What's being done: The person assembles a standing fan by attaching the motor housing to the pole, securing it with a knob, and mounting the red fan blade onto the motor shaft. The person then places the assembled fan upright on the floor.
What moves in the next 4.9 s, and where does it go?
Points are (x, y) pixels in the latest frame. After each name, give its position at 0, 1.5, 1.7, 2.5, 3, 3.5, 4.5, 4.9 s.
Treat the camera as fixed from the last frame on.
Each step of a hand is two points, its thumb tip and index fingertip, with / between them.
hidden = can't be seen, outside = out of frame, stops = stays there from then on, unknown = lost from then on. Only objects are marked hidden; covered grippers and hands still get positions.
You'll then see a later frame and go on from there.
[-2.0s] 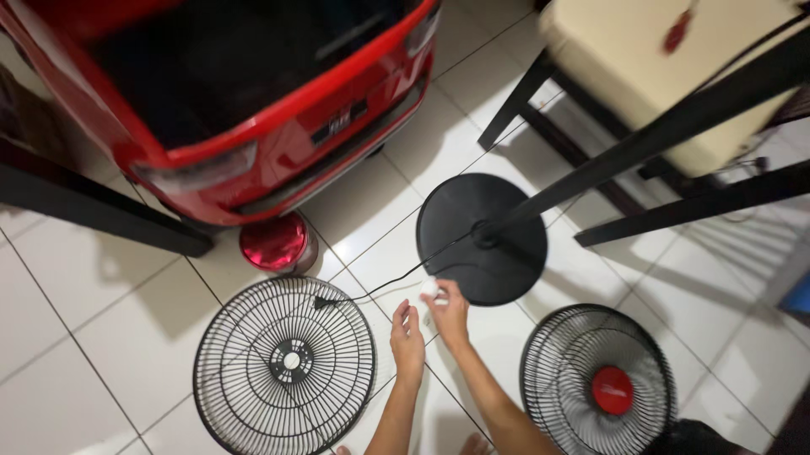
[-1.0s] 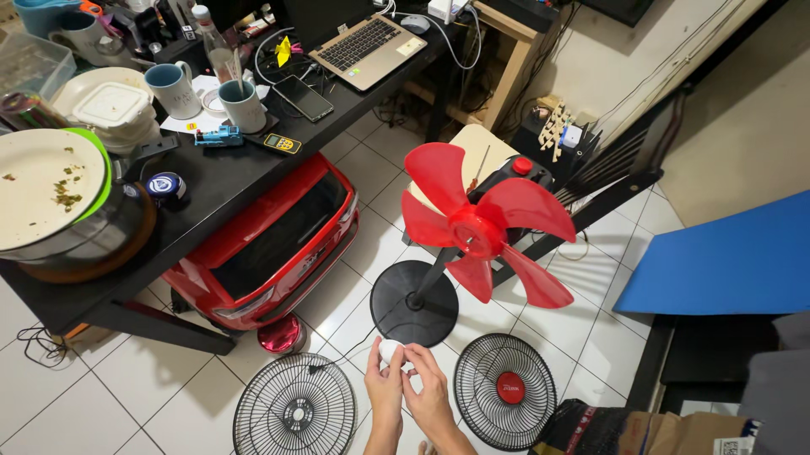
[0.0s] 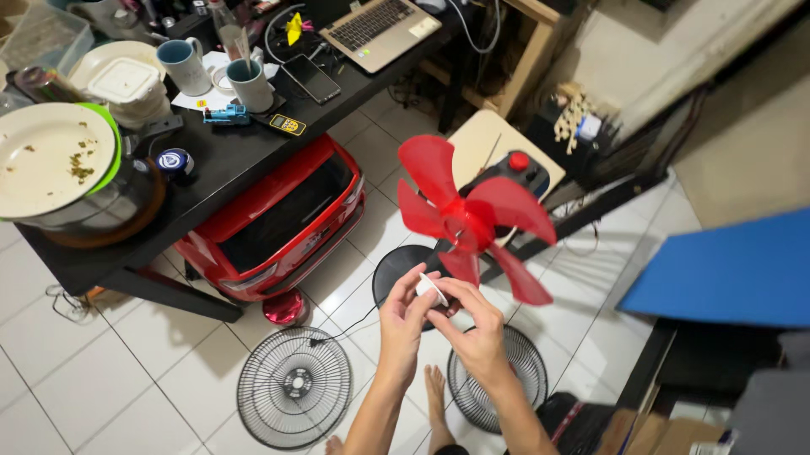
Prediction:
white plastic knob: (429, 291) (490, 174) (471, 180) (473, 180) (532, 212) (396, 373) (374, 414) (360, 418)
red fan blade: (466, 225) (468, 217) (461, 214) (379, 270) (367, 303) (340, 363) outside (297, 447)
black wire rear fan grille: (296, 383) (296, 383) (296, 383) (296, 383) (296, 383) (296, 383) (296, 383) (294, 401)
left hand: (430, 290)/(425, 263) (492, 241)/(431, 203) (482, 227)/(430, 200) (390, 279)/(349, 260) (380, 312)/(341, 293) (353, 375)/(323, 354) (299, 451)/outside (292, 448)/(290, 452)
right hand: (432, 312)/(437, 283) (498, 178)/(496, 158) (469, 185)/(465, 168) (471, 185)/(468, 165) (534, 215)/(528, 202) (392, 364)/(387, 365) (368, 410)/(369, 407) (347, 407)/(358, 399)

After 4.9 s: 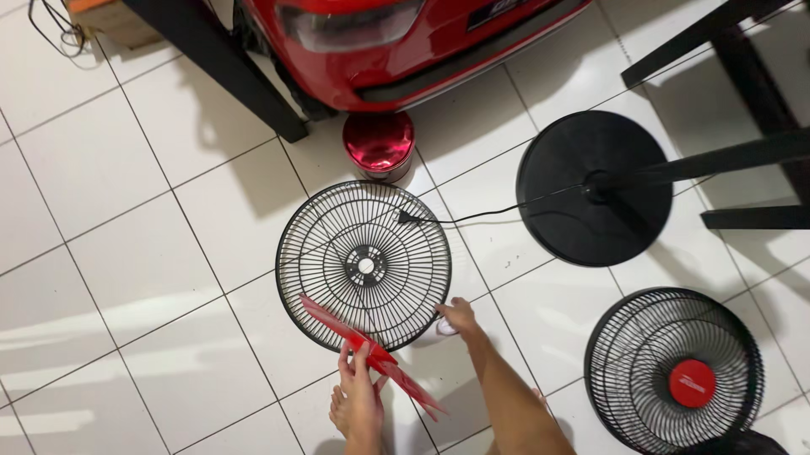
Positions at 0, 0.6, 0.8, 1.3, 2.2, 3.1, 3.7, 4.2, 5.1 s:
white plastic knob: (445, 326) hidden hidden hidden outside hidden hidden hidden hidden
red fan blade: (372, 355) (306, 376) (297, 357) (375, 292) (418, 276) stops
black wire rear fan grille: (364, 265) (366, 302) (419, 347) (593, 327) (508, 312) hidden hidden hidden hidden
left hand: (358, 346)/(349, 342) (300, 371)/(286, 363) (301, 345)/(276, 346) (398, 295)/(365, 289) (292, 300)/(311, 305) unknown
right hand: (433, 305)/(449, 299) (428, 346)/(432, 355) (476, 366)/(488, 375) (757, 449)/outside (809, 432)/(801, 388) unknown

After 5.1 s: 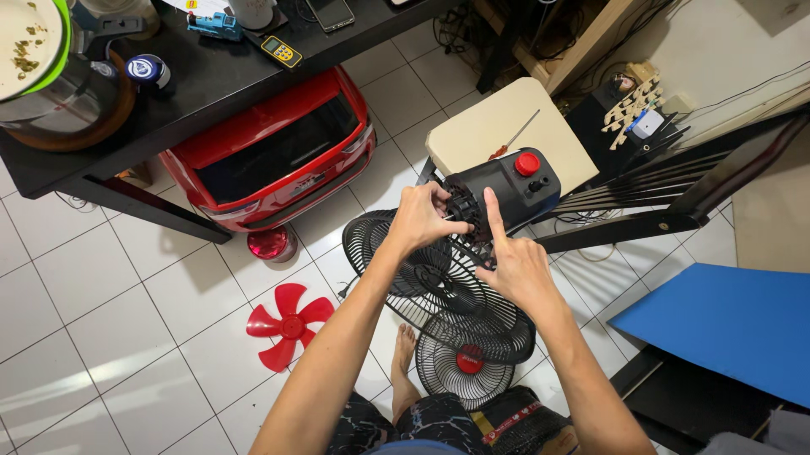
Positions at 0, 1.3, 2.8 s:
left hand: (467, 229)/(443, 203) (459, 208)/(443, 222) (451, 210)/(430, 231)

